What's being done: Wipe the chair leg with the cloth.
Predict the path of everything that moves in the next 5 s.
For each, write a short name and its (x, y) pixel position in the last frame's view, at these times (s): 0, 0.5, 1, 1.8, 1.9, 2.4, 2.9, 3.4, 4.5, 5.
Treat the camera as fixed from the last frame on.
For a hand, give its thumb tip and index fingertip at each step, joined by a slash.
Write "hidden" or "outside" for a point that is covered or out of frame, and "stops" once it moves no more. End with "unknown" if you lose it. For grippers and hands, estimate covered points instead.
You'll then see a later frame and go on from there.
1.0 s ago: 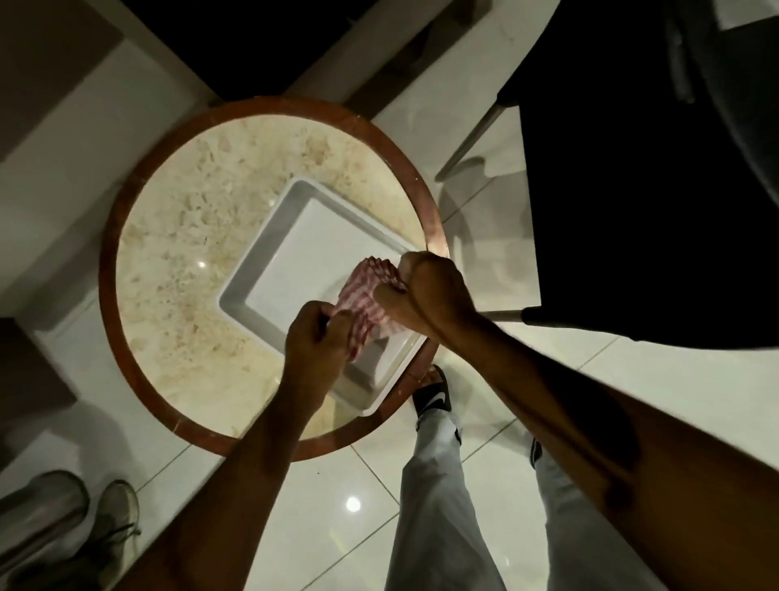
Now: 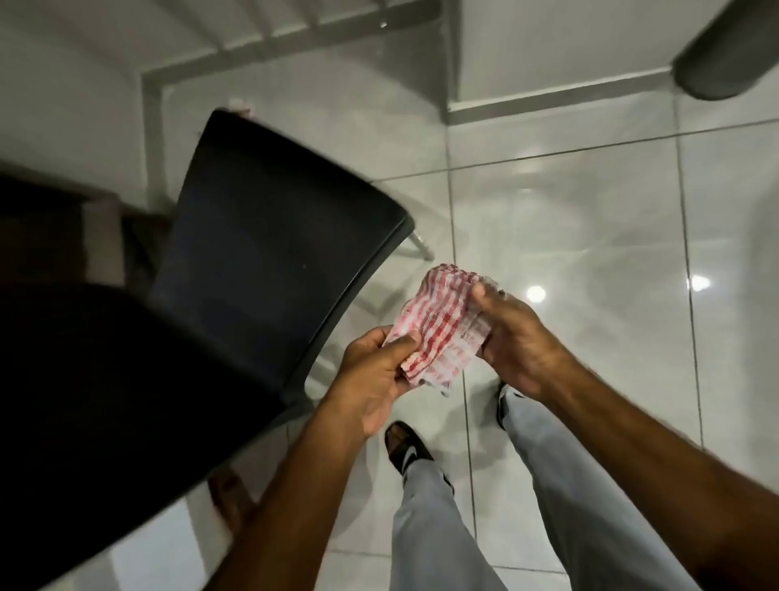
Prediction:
red and white checkered cloth: (441, 324) (491, 263) (457, 259) (421, 240) (425, 243) (423, 245) (433, 246) (417, 241) (339, 387) (320, 404)
left hand: (421, 341)/(424, 336) (441, 240)/(433, 219) (385, 245)/(393, 243) (396, 241)/(398, 246) (392, 241)/(396, 247) (397, 239)/(399, 243) (386, 240)/(393, 246) (398, 235)/(402, 237) (303, 390)/(303, 372) (305, 389)/(308, 375)
right hand: (467, 286)/(447, 293) (495, 252)/(493, 246) (457, 258)/(463, 251) (418, 253)/(424, 241) (422, 264)/(430, 248) (422, 251)/(426, 238) (431, 245)/(430, 246) (407, 248)/(420, 228) (332, 409)/(346, 376) (305, 419)/(334, 406)

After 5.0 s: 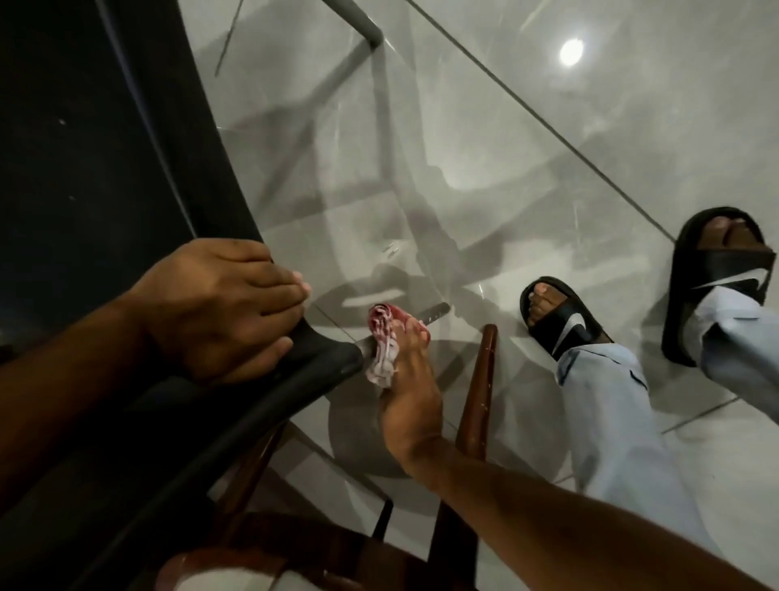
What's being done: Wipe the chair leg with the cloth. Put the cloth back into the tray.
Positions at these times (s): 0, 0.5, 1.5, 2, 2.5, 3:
red and white checkered cloth: (387, 338) (428, 321) (429, 323) (427, 374) outside outside
left hand: (295, 329)/(298, 307) (254, 345)/(300, 292) (279, 334)/(293, 313) (300, 331)/(302, 298) outside/(648, 589) outside
right hand: (386, 371)/(406, 324) (429, 336)/(427, 313) (433, 333)/(422, 318) (434, 388)/(409, 349) unknown

